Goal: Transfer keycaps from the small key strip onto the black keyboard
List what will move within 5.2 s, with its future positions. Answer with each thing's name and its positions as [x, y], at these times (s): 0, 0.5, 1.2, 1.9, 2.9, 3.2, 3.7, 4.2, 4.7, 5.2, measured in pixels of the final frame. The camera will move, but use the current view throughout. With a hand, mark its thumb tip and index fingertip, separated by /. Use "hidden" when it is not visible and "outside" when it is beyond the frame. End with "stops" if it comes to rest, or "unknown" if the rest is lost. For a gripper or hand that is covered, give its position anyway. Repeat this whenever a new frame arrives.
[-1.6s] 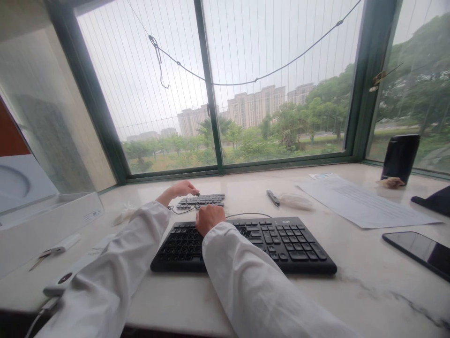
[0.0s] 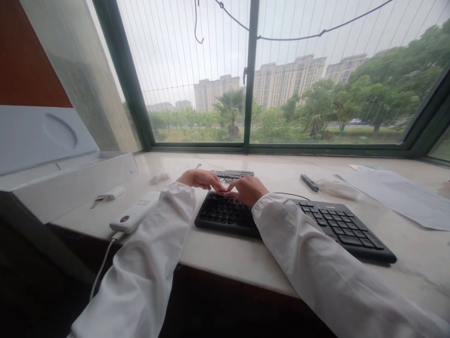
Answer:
left hand: [227, 191]/[221, 194] [226, 194]/[219, 195] [226, 199]/[217, 189] stops

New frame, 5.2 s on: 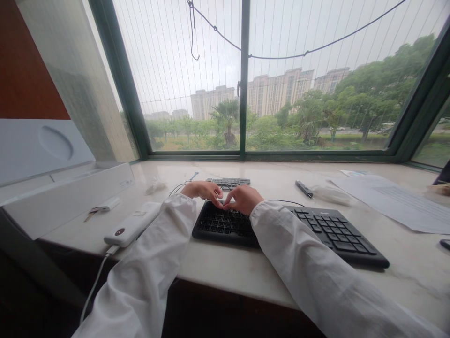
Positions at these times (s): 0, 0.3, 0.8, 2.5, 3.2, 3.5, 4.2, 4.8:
left hand: [223, 210]/[216, 198] [224, 209]/[216, 197] [221, 211]/[218, 195] [217, 177]/[213, 177] [224, 175]/[220, 177] unknown
right hand: [224, 209]/[226, 205] [223, 209]/[226, 205] [224, 209]/[226, 205] [225, 191]/[232, 200] [224, 197]/[228, 200] [224, 197]/[228, 201] [236, 188]/[239, 195] [231, 192]/[235, 195]

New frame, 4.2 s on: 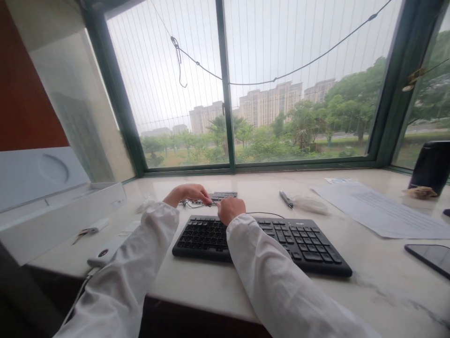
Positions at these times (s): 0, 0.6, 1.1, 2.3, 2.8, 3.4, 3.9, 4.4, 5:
small black keycap: hidden [208, 219] [208, 220] [211, 225] [210, 226] [211, 225] stops
right hand: [217, 203]/[223, 209] [213, 207]/[217, 210] [209, 219]/[212, 215] [214, 224]/[215, 222] stops

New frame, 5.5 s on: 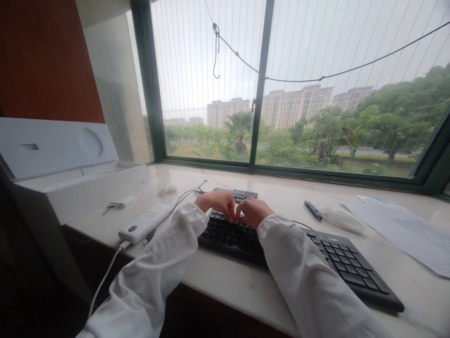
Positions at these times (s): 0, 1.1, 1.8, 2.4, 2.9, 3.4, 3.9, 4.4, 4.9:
left hand: [234, 223]/[235, 218] [236, 224]/[229, 213] [235, 226]/[228, 207] [231, 224]/[230, 206] unknown
right hand: [237, 223]/[237, 219] [234, 222]/[236, 217] [235, 223]/[236, 219] [236, 223]/[235, 218] [236, 223]/[235, 220] [235, 215]/[236, 214] [231, 216]/[231, 216] [237, 209]/[241, 211] [244, 203]/[250, 210]

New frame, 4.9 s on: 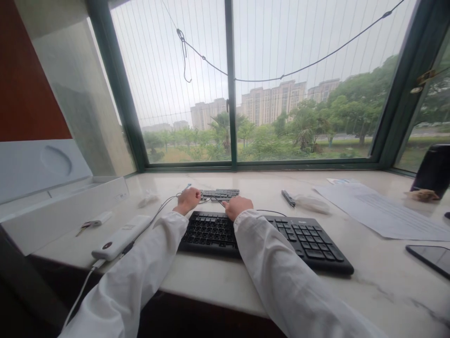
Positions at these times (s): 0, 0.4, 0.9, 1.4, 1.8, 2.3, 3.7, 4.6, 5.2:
small black keycap: hidden hidden hidden hidden hidden hidden [212, 194] [217, 205] [219, 212]
left hand: [200, 198]/[198, 201] [199, 197]/[196, 200] [208, 189]/[208, 188] [216, 188]/[216, 188] [218, 190]/[217, 189] [220, 184]/[218, 184] [212, 192]/[214, 193] [216, 206]/[219, 206] [217, 212]/[218, 210]

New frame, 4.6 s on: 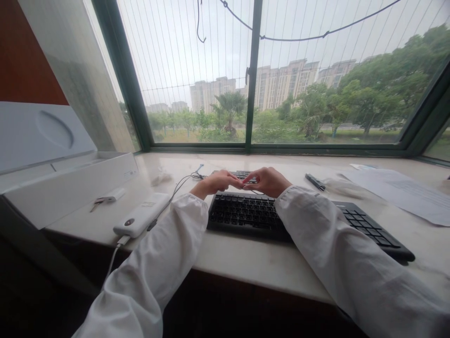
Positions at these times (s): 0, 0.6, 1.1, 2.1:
small black keycap: [243, 184] [246, 192] [246, 199] [247, 200]
left hand: [244, 185]/[244, 186] [247, 191]/[244, 190] [245, 198]/[243, 196] [248, 201]/[245, 199]
right hand: [244, 186]/[245, 182] [247, 195]/[248, 190] [246, 201]/[246, 196] [247, 204]/[247, 197]

